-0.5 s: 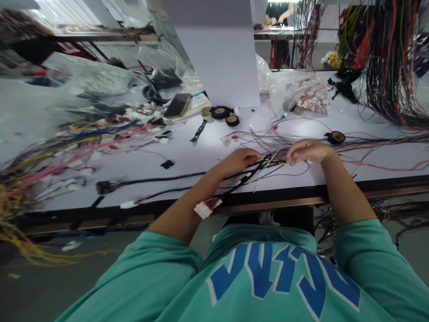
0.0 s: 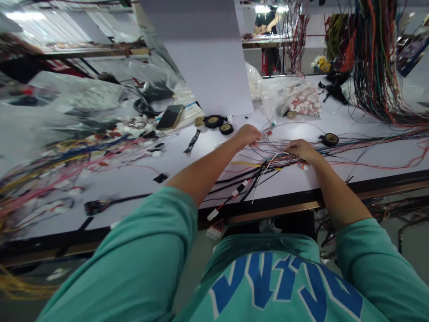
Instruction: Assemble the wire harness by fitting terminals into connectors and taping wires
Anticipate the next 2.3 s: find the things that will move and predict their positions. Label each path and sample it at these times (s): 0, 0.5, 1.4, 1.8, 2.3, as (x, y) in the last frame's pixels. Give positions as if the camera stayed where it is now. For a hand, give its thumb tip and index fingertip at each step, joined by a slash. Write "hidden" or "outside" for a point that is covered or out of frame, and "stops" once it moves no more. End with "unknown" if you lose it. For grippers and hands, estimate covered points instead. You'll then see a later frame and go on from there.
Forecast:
multicolored wire harness with black taped branches: (271, 161) (276, 159) (279, 158) (279, 159) (272, 162)
left hand: (261, 136)/(261, 139) (263, 128)/(261, 123) (274, 79)/(274, 68) (219, 77)/(228, 83) (227, 157)/(229, 149)
right hand: (287, 152)/(284, 154) (299, 140)/(294, 140) (284, 135)/(282, 135) (298, 125)/(295, 129) (295, 139)/(291, 142)

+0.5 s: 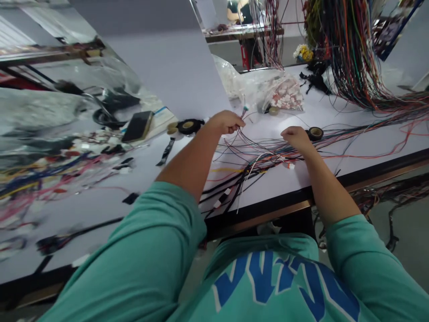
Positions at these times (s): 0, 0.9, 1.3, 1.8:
left hand: (244, 128)/(240, 123) (240, 73)/(235, 59) (172, 75)/(181, 82) (205, 165)/(206, 157)
right hand: (284, 137)/(278, 138) (265, 134)/(264, 134) (278, 122)/(277, 127) (279, 137)/(276, 139)

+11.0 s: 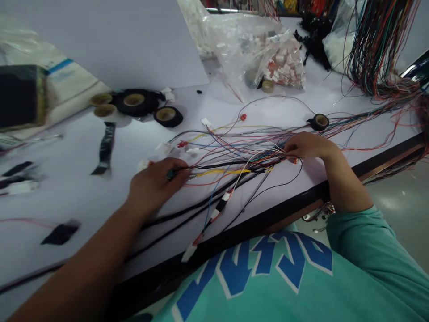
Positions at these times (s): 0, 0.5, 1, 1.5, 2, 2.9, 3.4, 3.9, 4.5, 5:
multicolored wire harness with black taped branches: (263, 163) (262, 160) (265, 159) (264, 158) (266, 161) (267, 162) (275, 159) (277, 158) stops
left hand: (186, 168)/(186, 169) (186, 169)/(186, 169) (187, 168)/(186, 169) (185, 167)/(182, 164) (185, 168)/(184, 168) (172, 169)/(172, 163) (294, 151)/(292, 153) (288, 148)/(290, 142) (286, 151)/(285, 144) (289, 153)/(287, 146)
right hand: (289, 157)/(290, 161) (285, 153)/(285, 148) (291, 148)/(286, 144) (284, 155)/(287, 156) (293, 142)/(289, 141) (321, 88)/(299, 98) (319, 86)/(296, 95) (294, 154)/(295, 154) (294, 157)/(294, 158) (295, 159)/(292, 160)

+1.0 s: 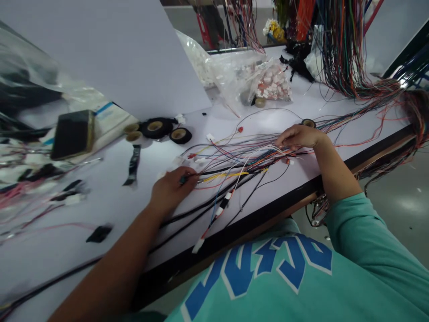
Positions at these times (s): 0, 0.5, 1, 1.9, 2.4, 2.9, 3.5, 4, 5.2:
multicolored wire harness with black taped branches: (260, 162) (260, 161) (260, 162) (261, 163) (268, 161) (270, 160) (271, 160) (272, 160) (260, 160)
left hand: (194, 175)/(194, 177) (192, 174)/(190, 173) (192, 175)/(192, 176) (182, 176)/(182, 172) (286, 152)/(284, 154) (280, 150)/(281, 144) (279, 153)/(276, 146) (280, 154)/(278, 148) (264, 110)/(261, 114)
right hand: (280, 149)/(276, 146) (276, 157)/(279, 158) (278, 142)/(277, 142) (298, 97)/(281, 107) (294, 95)/(278, 105) (285, 155)/(286, 155) (286, 157)/(286, 158) (286, 159)/(284, 160) (269, 150)/(268, 151)

